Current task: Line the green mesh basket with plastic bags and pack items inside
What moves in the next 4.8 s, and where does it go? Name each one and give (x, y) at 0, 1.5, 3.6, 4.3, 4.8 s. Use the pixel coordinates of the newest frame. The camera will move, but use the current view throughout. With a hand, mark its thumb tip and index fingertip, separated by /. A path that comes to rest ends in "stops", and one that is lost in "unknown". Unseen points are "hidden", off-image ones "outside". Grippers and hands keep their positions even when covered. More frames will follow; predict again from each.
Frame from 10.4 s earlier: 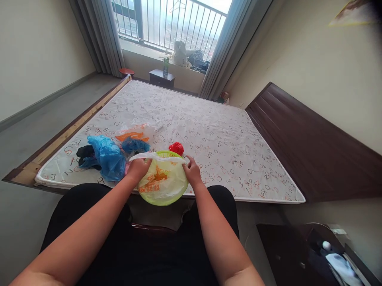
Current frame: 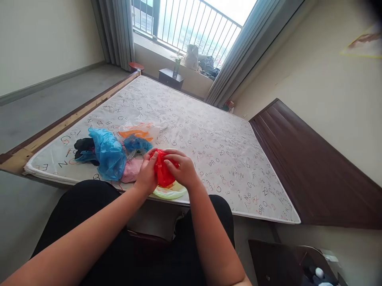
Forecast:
green mesh basket: (169, 189) (169, 189) (169, 174) (168, 173) (171, 174)
white plastic bag with orange print: (170, 188) (170, 188) (170, 188) (170, 170) (174, 172)
crumpled red plastic bag: (163, 168) (162, 167) (164, 179) stops
right hand: (166, 161)/(162, 159) (163, 173)/(159, 167) (198, 172)/(198, 170) (186, 173)/(184, 174) (193, 167)/(194, 165)

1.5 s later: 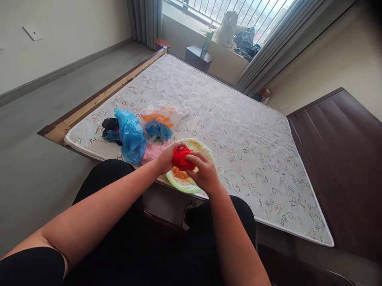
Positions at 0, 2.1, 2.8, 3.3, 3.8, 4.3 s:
green mesh basket: (191, 168) (189, 165) (187, 163) (190, 166) (190, 170) (192, 176)
white plastic bag with orange print: (189, 173) (189, 173) (191, 162) (196, 166) (196, 169) (196, 180)
crumpled red plastic bag: (183, 158) (181, 168) (181, 168) (181, 168) (182, 173) (190, 169)
right hand: (185, 166)/(181, 158) (219, 168)/(219, 166) (205, 166)/(203, 168) (216, 163)/(216, 161) (210, 164)/(213, 159) (217, 158)/(214, 160)

